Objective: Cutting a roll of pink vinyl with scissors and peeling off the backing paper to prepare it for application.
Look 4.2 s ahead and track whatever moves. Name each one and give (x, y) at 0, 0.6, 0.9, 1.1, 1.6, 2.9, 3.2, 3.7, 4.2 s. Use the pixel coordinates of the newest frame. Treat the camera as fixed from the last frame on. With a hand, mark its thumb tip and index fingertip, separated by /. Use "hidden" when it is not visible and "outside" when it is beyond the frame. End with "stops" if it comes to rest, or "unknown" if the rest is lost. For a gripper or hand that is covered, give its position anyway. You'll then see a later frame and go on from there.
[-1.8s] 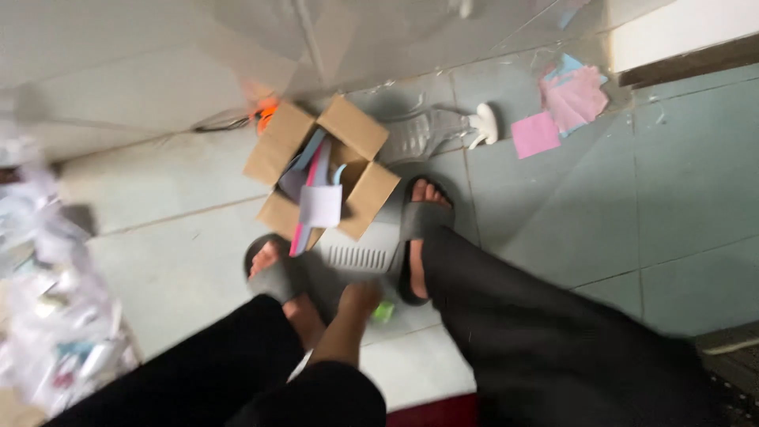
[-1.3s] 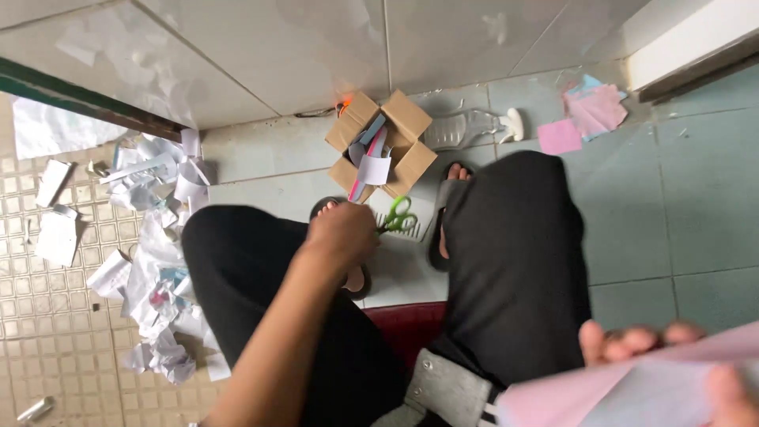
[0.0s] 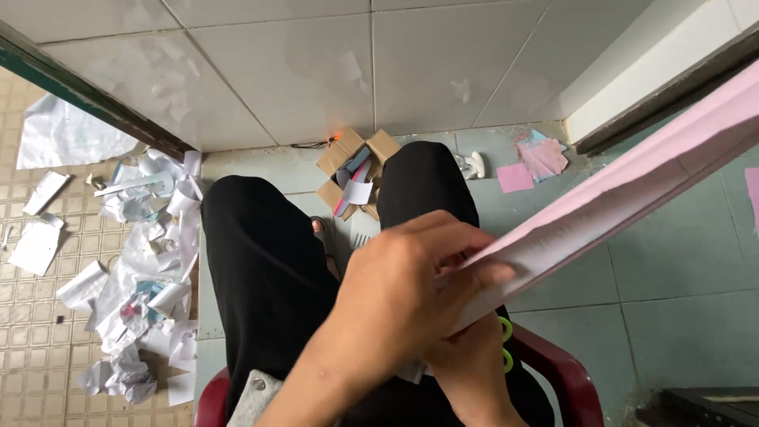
green-handled scissors: (504, 344) (463, 345) stops
pink vinyl roll with white backing: (581, 213) (456, 287) (437, 295) (429, 291) (400, 227) (380, 264) (383, 269) (372, 265) (372, 264)
left hand: (506, 272)/(487, 258) (444, 292)/(419, 276) (465, 319)/(429, 290) (461, 303)/(445, 280) (508, 245)/(532, 240) (468, 269)/(442, 226) (442, 275)/(439, 238) (421, 271)/(420, 245) (412, 282)/(425, 233)
right hand: (438, 323)/(450, 275) (415, 329)/(424, 267) (404, 333)/(413, 281) (489, 311)/(500, 274) (526, 277)/(570, 251) (481, 259)/(512, 228) (474, 260)/(504, 233) (476, 260)/(499, 238) (481, 259)/(508, 236)

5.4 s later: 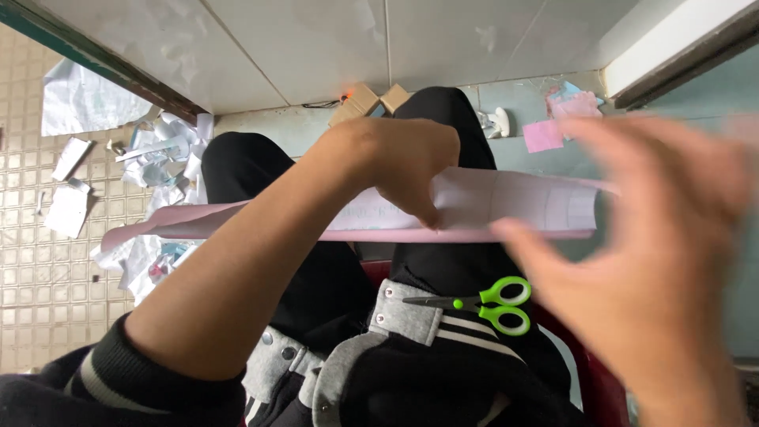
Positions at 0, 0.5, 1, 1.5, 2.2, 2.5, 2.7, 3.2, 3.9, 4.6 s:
pink vinyl roll with white backing: (368, 213) (360, 225) (353, 223) (352, 226) (340, 226) (340, 225) (340, 224) (336, 222) (334, 217) (339, 213)
left hand: (434, 230)/(410, 193) (416, 233)/(418, 199) (388, 229)/(403, 198) (374, 232)/(396, 200) (365, 234)/(390, 197) (361, 235)/(401, 185) (360, 235)/(393, 187) (349, 239)/(371, 200) (333, 227)/(368, 199) (313, 224)/(330, 196)
right hand: (509, 221)/(559, 131) (430, 234)/(455, 177) (454, 227)/(461, 185) (453, 227)/(458, 184) (426, 222)/(435, 182) (424, 226)/(435, 181) (422, 225)/(434, 182) (419, 228)/(439, 185) stops

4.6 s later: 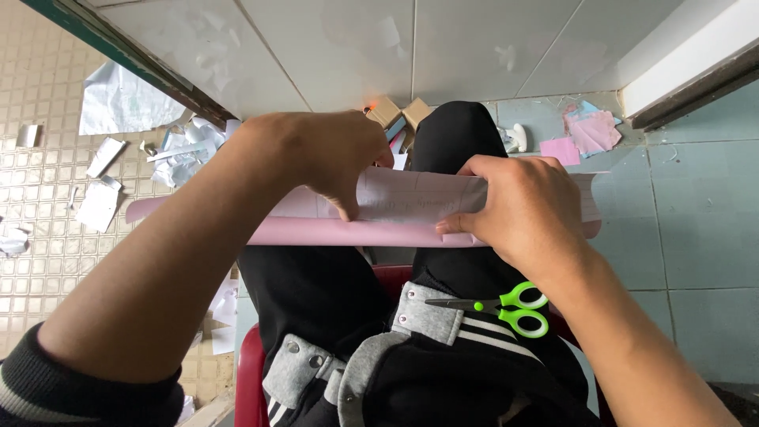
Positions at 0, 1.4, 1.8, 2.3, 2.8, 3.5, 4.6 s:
pink vinyl roll with white backing: (370, 211) (381, 210) (380, 210) (380, 209) (384, 218) (381, 222) (384, 225)
left hand: (347, 219)/(363, 195) (324, 220)/(348, 195) (315, 215)/(336, 184) (302, 218)/(315, 183) (284, 232)/(298, 203) (285, 251)/(293, 213) (267, 250)/(284, 207)
right hand: (439, 230)/(464, 188) (440, 230)/(464, 192) (440, 231)/(464, 191) (441, 232)/(467, 191) (445, 234)/(470, 196) (379, 250)/(399, 195) (389, 235)/(430, 215)

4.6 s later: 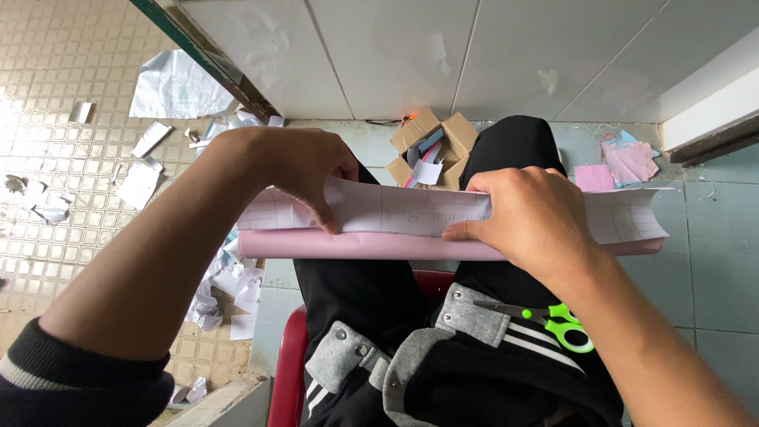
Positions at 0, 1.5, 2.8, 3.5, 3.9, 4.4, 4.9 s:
pink vinyl roll with white backing: (441, 224) (443, 225) (443, 228) (444, 236) (434, 238) (438, 253) (443, 254)
left hand: (332, 235)/(346, 198) (286, 228)/(300, 206) (266, 232)/(279, 214) (265, 233)/(252, 214) (242, 235)/(224, 239) (266, 222)/(252, 230) (280, 245)/(250, 218)
right hand: (443, 235)/(485, 220) (443, 238)/(490, 226) (446, 241)/(483, 223) (456, 243)/(486, 217) (421, 255)/(427, 182) (334, 252)/(308, 220) (329, 262)/(323, 222)

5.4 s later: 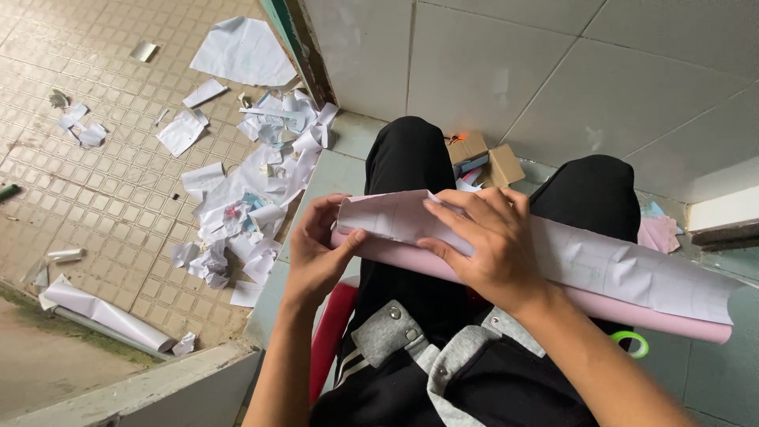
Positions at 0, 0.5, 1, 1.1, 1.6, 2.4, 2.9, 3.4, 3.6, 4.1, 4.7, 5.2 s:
pink vinyl roll with white backing: (531, 263) (530, 267) (528, 269) (527, 268) (532, 268) (541, 266) (543, 269) (545, 270) (551, 270) (542, 265) (538, 260) (533, 259)
left hand: (365, 231)/(343, 195) (368, 224)/(343, 199) (374, 222)/(343, 191) (375, 221)/(342, 190) (360, 216)/(330, 185) (375, 219)/(363, 210) (371, 205)/(374, 220) (370, 207)/(375, 228) (368, 207)/(373, 227) (368, 209)/(371, 226) (371, 212)/(370, 235) (354, 209)/(360, 235)
right hand: (418, 240)/(425, 204) (403, 243)/(406, 213) (383, 265)/(379, 227) (382, 269)/(377, 228) (394, 271)/(387, 233) (407, 252)/(401, 220) (406, 250)/(398, 222) (399, 248)/(390, 218) (423, 260)/(425, 228) (497, 289)/(496, 255) (625, 323)/(629, 289) (606, 320)/(621, 290)

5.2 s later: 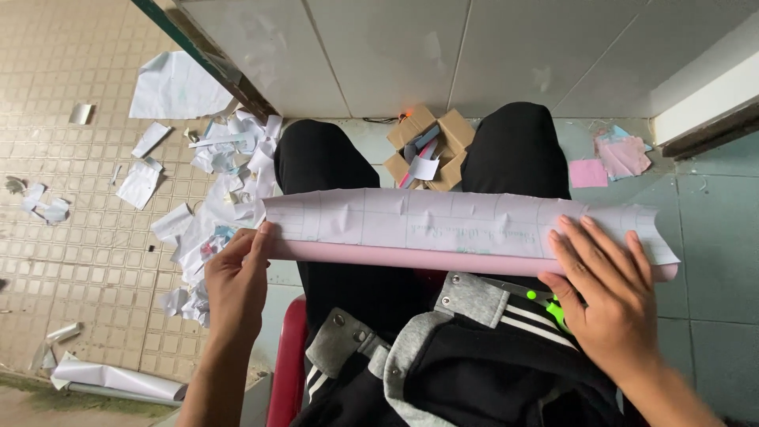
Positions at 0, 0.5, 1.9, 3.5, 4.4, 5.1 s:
pink vinyl roll with white backing: (457, 231) (460, 228) (476, 208) (623, 213) (617, 212) (613, 225)
small white square of backing paper: (423, 168) (423, 168) hidden (435, 174) (557, 108) (533, 119)
left hand: (268, 229)/(284, 253) (298, 222)/(275, 264) (350, 161)/(344, 188) (422, 179)/(419, 177) (528, 99)/(516, 97) (506, 114)/(522, 93)
right hand: (544, 272)/(551, 239) (517, 273)/(528, 235) (431, 215)/(443, 191) (625, 249)/(604, 245) (556, 191)/(538, 164) (551, 206)/(552, 199)

